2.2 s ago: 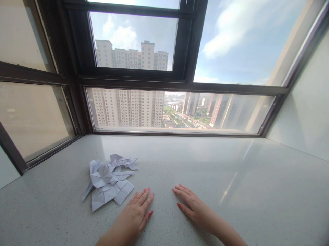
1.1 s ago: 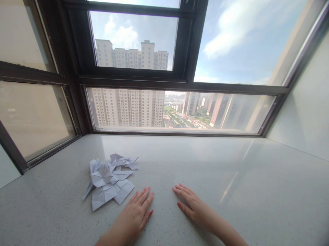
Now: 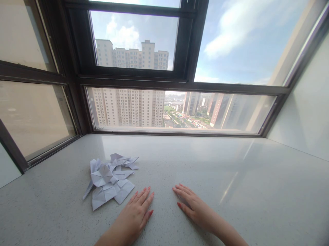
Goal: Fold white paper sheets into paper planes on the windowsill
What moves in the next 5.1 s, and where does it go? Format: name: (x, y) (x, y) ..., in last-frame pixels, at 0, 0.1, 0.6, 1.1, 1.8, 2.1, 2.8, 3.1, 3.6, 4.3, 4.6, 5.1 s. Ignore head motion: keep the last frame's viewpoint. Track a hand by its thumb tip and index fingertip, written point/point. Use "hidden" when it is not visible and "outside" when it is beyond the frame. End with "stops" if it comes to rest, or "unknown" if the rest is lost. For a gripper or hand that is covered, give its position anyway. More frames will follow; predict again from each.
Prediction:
folded white paper square: (102, 176) (102, 176) (102, 176) (102, 176) (103, 175) (105, 173) (145, 182) (165, 197) (166, 199) (167, 198) (167, 197) (169, 195)
folded white paper square: (124, 191) (124, 191) (124, 191) (124, 191) (124, 191) (124, 191) (124, 191) (124, 191) (124, 191) (128, 186) (124, 186) (149, 193)
left hand: (154, 211)/(155, 196) (153, 211)/(155, 195) (153, 212)/(155, 197) (129, 180)/(135, 172) (97, 174)/(90, 178) (96, 170)/(93, 175) (140, 173)/(136, 177) (158, 187)/(154, 192) (154, 192)/(155, 190) (128, 191)/(129, 181) (124, 189)/(127, 180) (148, 187)/(153, 181)

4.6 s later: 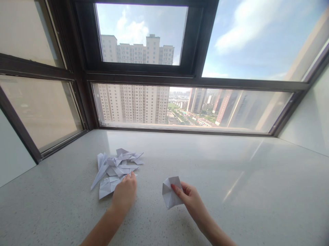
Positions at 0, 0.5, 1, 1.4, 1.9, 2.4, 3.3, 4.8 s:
folded white paper square: (172, 192) (174, 190) (170, 193) (174, 190) (170, 195) (166, 195) (168, 195) (162, 190)
folded white paper square: (130, 179) (156, 187) (161, 192) (161, 190) (160, 189) hidden hidden hidden
left hand: (130, 183)/(133, 174) (153, 181)/(158, 176) (163, 190)/(166, 184) (161, 188)/(164, 182) (165, 190)/(172, 186) (162, 187)/(170, 187) (168, 196)/(170, 187) (164, 192)/(166, 182)
right hand: (173, 186)/(169, 192) (175, 184)/(172, 186) (171, 186)/(173, 193) (174, 184)/(170, 189) (169, 189)/(167, 195) (168, 191)/(173, 187) (168, 190)/(167, 192) (166, 193)/(161, 195)

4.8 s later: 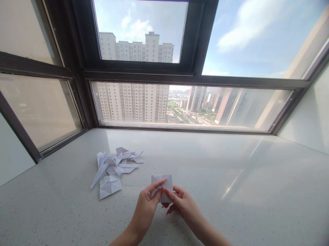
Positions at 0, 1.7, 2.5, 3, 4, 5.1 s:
folded white paper square: (162, 188) (169, 187) hidden hidden hidden hidden
folded white paper square with flaps: (110, 186) hidden (168, 188) (169, 191) (164, 190) (165, 193)
right hand: (166, 191)/(161, 193) (171, 185)/(168, 194) (170, 186)/(167, 196) (166, 194)/(163, 198) (173, 183)/(172, 198) (170, 185)/(167, 193)

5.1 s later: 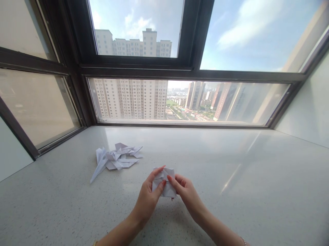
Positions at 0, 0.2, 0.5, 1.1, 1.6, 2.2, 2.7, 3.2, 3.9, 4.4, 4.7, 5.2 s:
broad white paper plane: (114, 164) (114, 164) (114, 164) (114, 164) (114, 164) (114, 164) (110, 162) (105, 159) (105, 164) (114, 170) stops
narrow white paper plane: hidden hidden hidden hidden hidden hidden hidden hidden (125, 147) (125, 147) (131, 142) (114, 132)
left hand: (166, 182)/(165, 169) (166, 182)/(163, 168) (160, 180)/(160, 175) (161, 182)/(163, 185) (162, 175)/(163, 174) (158, 173)/(159, 165) (115, 169)/(124, 160) (103, 148)/(102, 145) (99, 154)/(99, 146) (127, 152)/(126, 145) (124, 146)/(123, 146) (110, 133)/(108, 131)
right hand: (170, 177)/(166, 185) (168, 178)/(164, 186) (168, 179)/(163, 184) (168, 180)/(165, 187) (166, 183)/(164, 190) (167, 180)/(163, 185) (168, 179)/(165, 187) stops

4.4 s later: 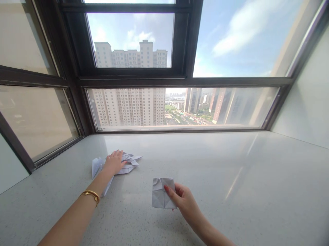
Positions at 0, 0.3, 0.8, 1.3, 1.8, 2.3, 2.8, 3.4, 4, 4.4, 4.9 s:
folded white paper square with flaps: (163, 193) (165, 193) (165, 193) (164, 192) (165, 192) (164, 193) (172, 181) (197, 163) stops
narrow white paper plane: (127, 156) (127, 153) (110, 143) (104, 148) (105, 163) stops
left hand: (125, 161)/(125, 154) (122, 155)/(122, 154) (108, 142)/(106, 140) (101, 142)/(100, 141) (107, 154)/(110, 151) (163, 180)/(164, 180) (158, 184)/(160, 178) (160, 196)/(166, 202) (163, 202)/(170, 209) (164, 206)/(171, 211) (163, 199)/(170, 203)
right hand: (166, 187)/(165, 196) (167, 187)/(164, 195) (167, 187)/(164, 195) (167, 186)/(166, 196) (167, 186)/(165, 195) (167, 187)/(163, 194) (177, 174)/(178, 182) (200, 160)/(205, 167) (201, 162)/(203, 162) (202, 161)/(203, 159) (203, 157)/(205, 155)

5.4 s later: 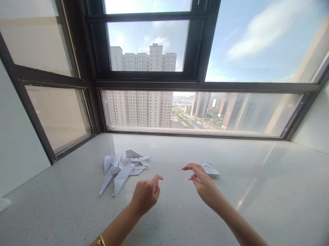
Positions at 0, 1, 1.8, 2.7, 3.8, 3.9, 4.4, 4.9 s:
broad white paper plane: (122, 178) hidden (170, 180) (170, 172) (164, 183) (164, 183) (163, 184) (165, 186)
flat white paper plane: (137, 170) (137, 170) (138, 170) (165, 184) (155, 177) stops
right hand: (194, 178)/(183, 171) (181, 192)/(172, 188) (181, 179)/(179, 181) (181, 182)/(179, 184) (175, 186)/(176, 189) (175, 186)/(176, 189) (174, 186)/(175, 190) (173, 188)/(173, 184)

